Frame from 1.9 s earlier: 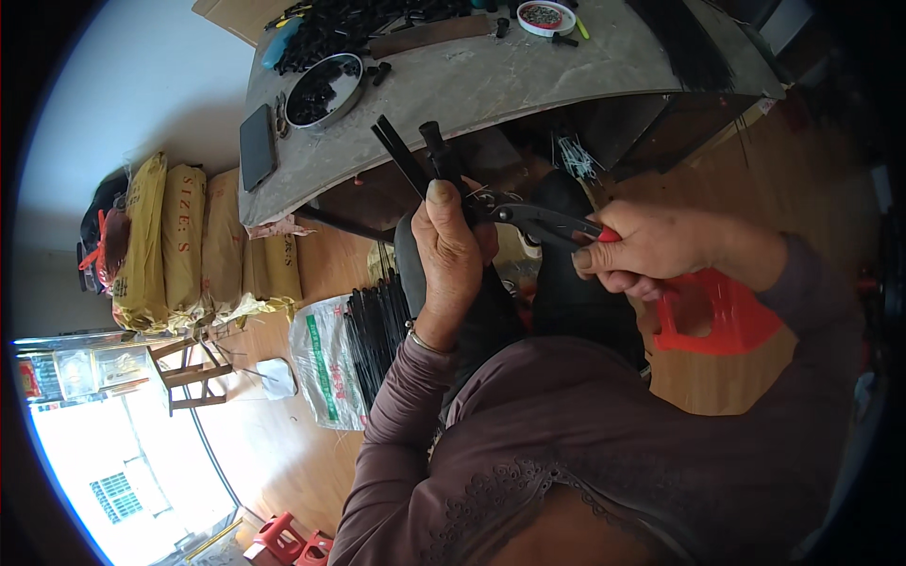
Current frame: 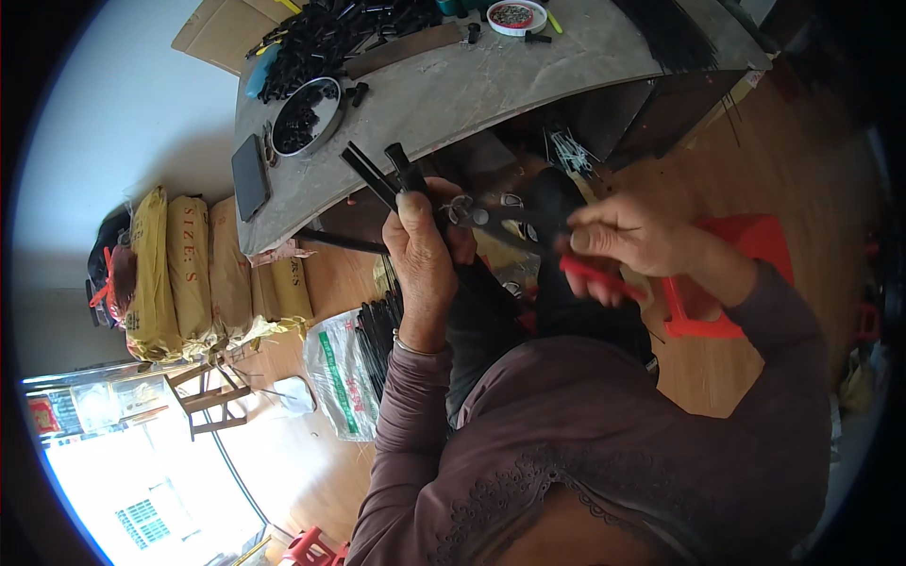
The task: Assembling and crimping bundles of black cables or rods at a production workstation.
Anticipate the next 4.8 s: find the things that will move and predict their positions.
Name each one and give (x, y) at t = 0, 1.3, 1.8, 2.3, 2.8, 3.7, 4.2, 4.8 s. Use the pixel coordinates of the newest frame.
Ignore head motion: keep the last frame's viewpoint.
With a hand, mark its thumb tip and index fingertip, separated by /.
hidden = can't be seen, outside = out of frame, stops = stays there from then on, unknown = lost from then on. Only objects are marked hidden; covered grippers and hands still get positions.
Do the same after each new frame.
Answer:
red-handled end-cutting pliers: (552, 249) (569, 255) (570, 248) (562, 248) (550, 244) (519, 262) (531, 233) (522, 177)
bundle of black metal ribs with plastic runner: (408, 188) (423, 211) (421, 211) (428, 199) (424, 184) (406, 175) (410, 171) (398, 169)
left hand: (410, 185)/(461, 192) (426, 212)/(473, 209) (415, 215)/(464, 206) (416, 201)/(474, 204) (401, 188)/(476, 204) (392, 177)/(460, 197) (396, 172)/(459, 192) (393, 170)/(448, 182)
right hand: (572, 251)/(564, 247) (611, 285)/(612, 289) (606, 246)/(617, 286) (569, 272)/(565, 278) (556, 269)/(544, 282) (502, 272)/(528, 317) (510, 252)/(539, 286) (523, 167)/(532, 161)

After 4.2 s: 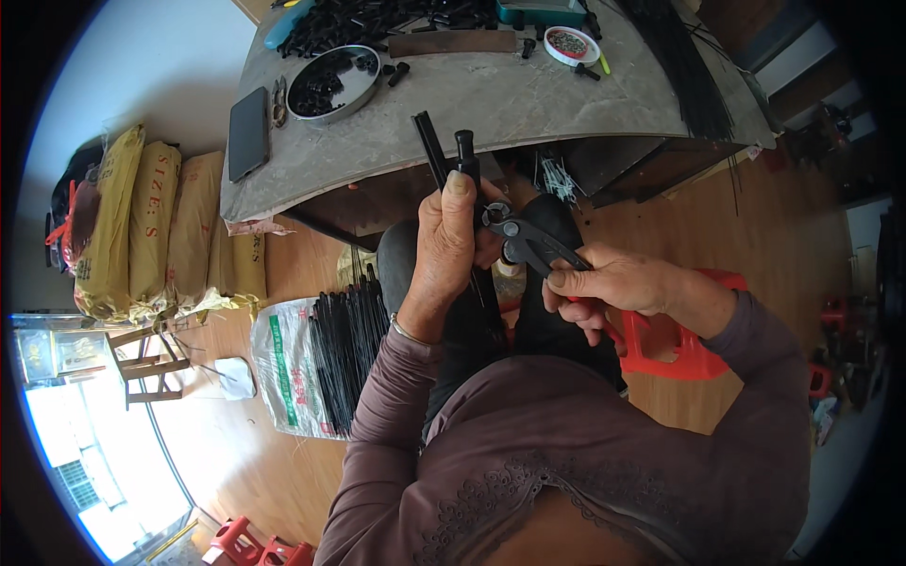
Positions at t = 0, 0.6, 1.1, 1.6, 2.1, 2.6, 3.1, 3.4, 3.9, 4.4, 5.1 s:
red-handled end-cutting pliers: (563, 260) (557, 197) (553, 33) (580, 13) (590, 77) (527, 191) (511, 195) (509, 204) (503, 197) (554, 284) (551, 277)
bundle of black metal ribs with plastic runner: (460, 170) (439, 163) (448, 161) (448, 156) (443, 187) (430, 190) (431, 191) (433, 191) (450, 195) (460, 188) (444, 183)
left hand: (451, 168)/(500, 204) (438, 164)/(484, 190) (444, 158)/(486, 182) (450, 156)/(485, 172) (445, 189)/(479, 191) (426, 195)/(465, 181) (421, 195)/(466, 181) (423, 195)/(467, 181) (443, 197)/(493, 193) (439, 183)/(508, 219) (426, 183)/(489, 219)
right hand: (545, 276)/(557, 312) (557, 193)/(564, 189) (559, 46)/(560, 41) (566, 30)/(577, 42) (552, 84)/(553, 100) (477, 200)/(472, 217) (477, 205)/(471, 217) (480, 201)/(472, 216) (483, 211)/(479, 208) (556, 300)/(546, 306) (539, 288)/(555, 297)

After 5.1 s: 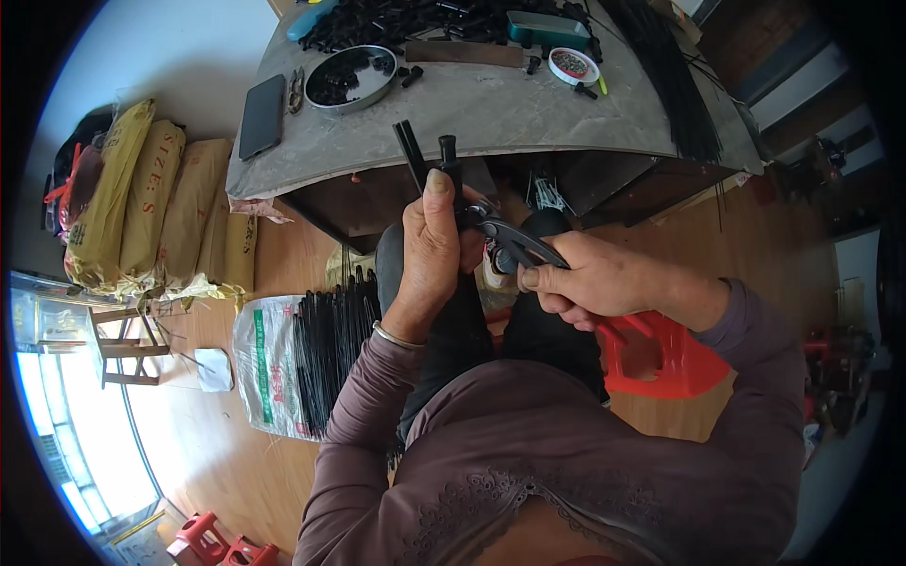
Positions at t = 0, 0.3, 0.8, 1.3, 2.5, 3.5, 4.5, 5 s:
red-handled end-cutting pliers: (542, 255) (564, 248) (548, 221) (518, 100) (531, 105) stops
bundle of black metal ribs with plastic runner: (446, 174) (458, 174) (448, 156) (405, 123) (607, 203) (491, 245) (488, 256) (463, 252)
left hand: (430, 170)/(484, 213) (440, 170)/(488, 206) (447, 154)/(484, 184) (451, 115)/(438, 134) (638, 234)/(604, 163) (493, 231)/(481, 240) (488, 195)/(474, 227) (453, 179)/(455, 202)
right hand: (528, 279)/(543, 290) (551, 277)/(553, 284) (531, 237)/(541, 228) (504, 118)/(527, 94) (592, 191)/(584, 191) (482, 262)/(489, 245) (482, 233)/(488, 233) (454, 232)/(457, 229)

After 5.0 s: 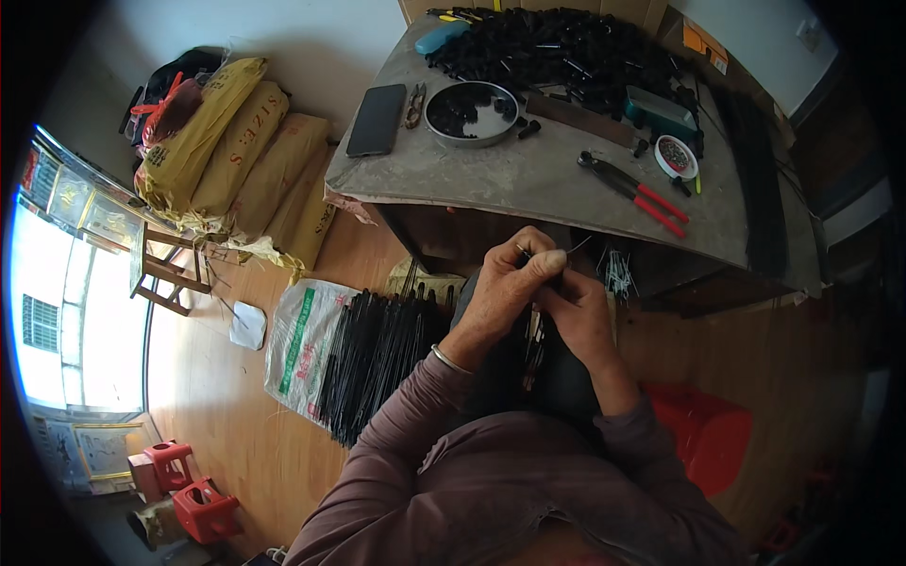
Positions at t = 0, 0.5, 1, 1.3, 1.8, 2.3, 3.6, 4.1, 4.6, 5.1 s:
bundle of black metal ribs with plastic runner: (538, 314) (543, 300) (555, 291) (557, 309) (566, 312) (573, 306) (559, 289) (561, 299) (557, 316) (533, 309)
small black plastic notched cap: hidden hidden (549, 221) (553, 240) (571, 240) (571, 237) (564, 223) (552, 247) (556, 268) (513, 260)
left hand: (552, 249)/(547, 269) (468, 118)/(468, 110) (546, 206)/(562, 212) (540, 223)/(562, 227) (557, 229)/(570, 230) (568, 252)/(570, 227) (571, 231)/(562, 219) (557, 257)/(560, 242) (578, 284)/(569, 270) (518, 262)/(536, 275)
right hand: (534, 292)/(537, 289) (539, 283)/(538, 279) (545, 268)/(542, 263) (547, 282)/(542, 277) (550, 284)/(547, 282) (563, 273)/(557, 274) (553, 265)/(562, 278) (564, 281)/(558, 275) (561, 308)/(555, 307) (553, 296)/(550, 291)

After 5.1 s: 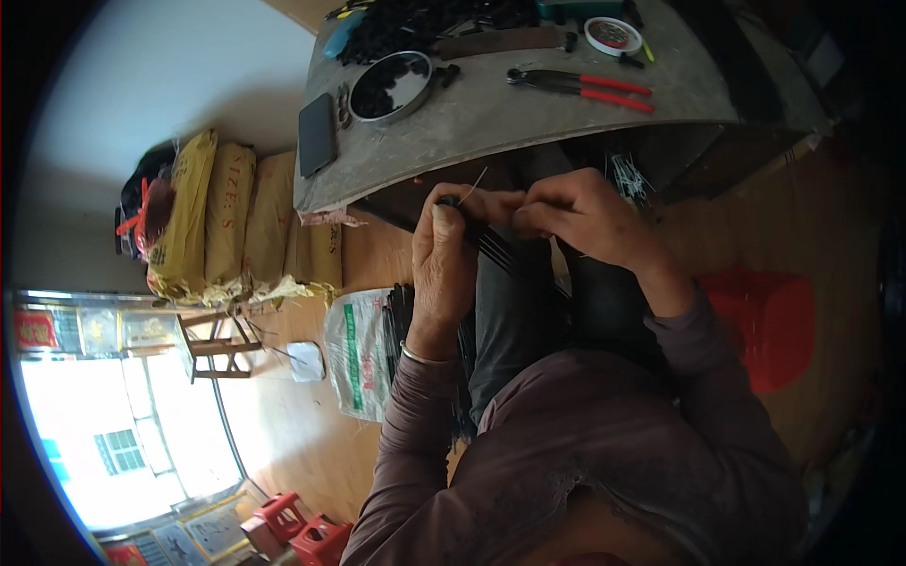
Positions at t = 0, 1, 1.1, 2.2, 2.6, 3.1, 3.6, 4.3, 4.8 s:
red-handled end-cutting pliers: (579, 85) (579, 85) (579, 85) (568, 81) (576, 205) (576, 258) (535, 260) (533, 152) (540, 218)
bundle of black metal ribs with plastic runner: (490, 245) (455, 251) (455, 251) (478, 235) (468, 232) (489, 244) (493, 225) (504, 229) (502, 227)
small black plastic notched cap: (449, 205) (439, 227) (439, 227) (467, 220) (458, 219) (480, 228) hidden hidden hidden
left hand: (448, 205)/(485, 210) (394, 224)/(468, 232) (395, 223)/(469, 232) (423, 212)/(492, 234) (411, 212)/(483, 225) (440, 222)/(503, 229) (435, 184)/(489, 200) (440, 192)/(504, 216) (450, 197)/(507, 211)
right hand: (519, 223)/(518, 219) (461, 205)/(474, 200) (465, 206)/(477, 204) (577, 90)/(586, 79) (583, 218)/(580, 219) (580, 278)/(583, 279) (522, 287)/(527, 280) (508, 202)/(529, 174) (512, 227)/(533, 217)

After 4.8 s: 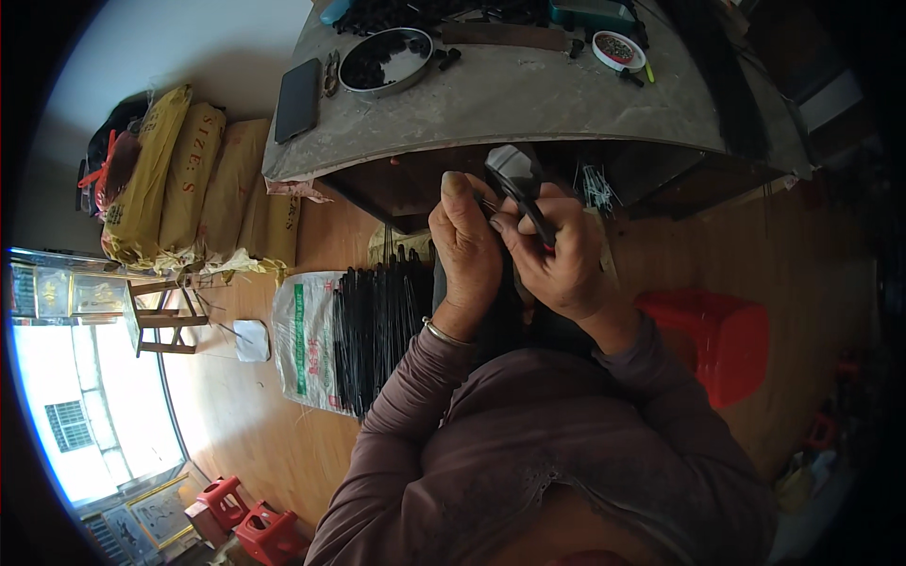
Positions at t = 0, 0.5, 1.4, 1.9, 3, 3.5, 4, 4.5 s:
red-handled end-cutting pliers: (532, 212) (540, 178) (556, 181) (558, 268) (577, 257) (559, 271) (550, 276) (622, 72)
bundle of black metal ribs with plastic runner: (490, 216) (497, 225) (472, 201) (488, 216) (480, 234) (482, 228) (481, 228) (461, 222)
left hand: (443, 178)/(495, 201) (449, 181)/(503, 218) (419, 167)/(485, 192) (439, 168)/(496, 193) (423, 195)/(498, 217) (434, 186)/(508, 219) (436, 184)/(509, 227) (418, 186)/(491, 206)
right hand: (500, 218)/(528, 210) (518, 204)/(537, 197) (579, 211)/(565, 191) (559, 267)/(550, 243) (612, 297)/(596, 280) (566, 281)/(552, 300) (549, 287)/(568, 320) (616, 86)/(621, 74)

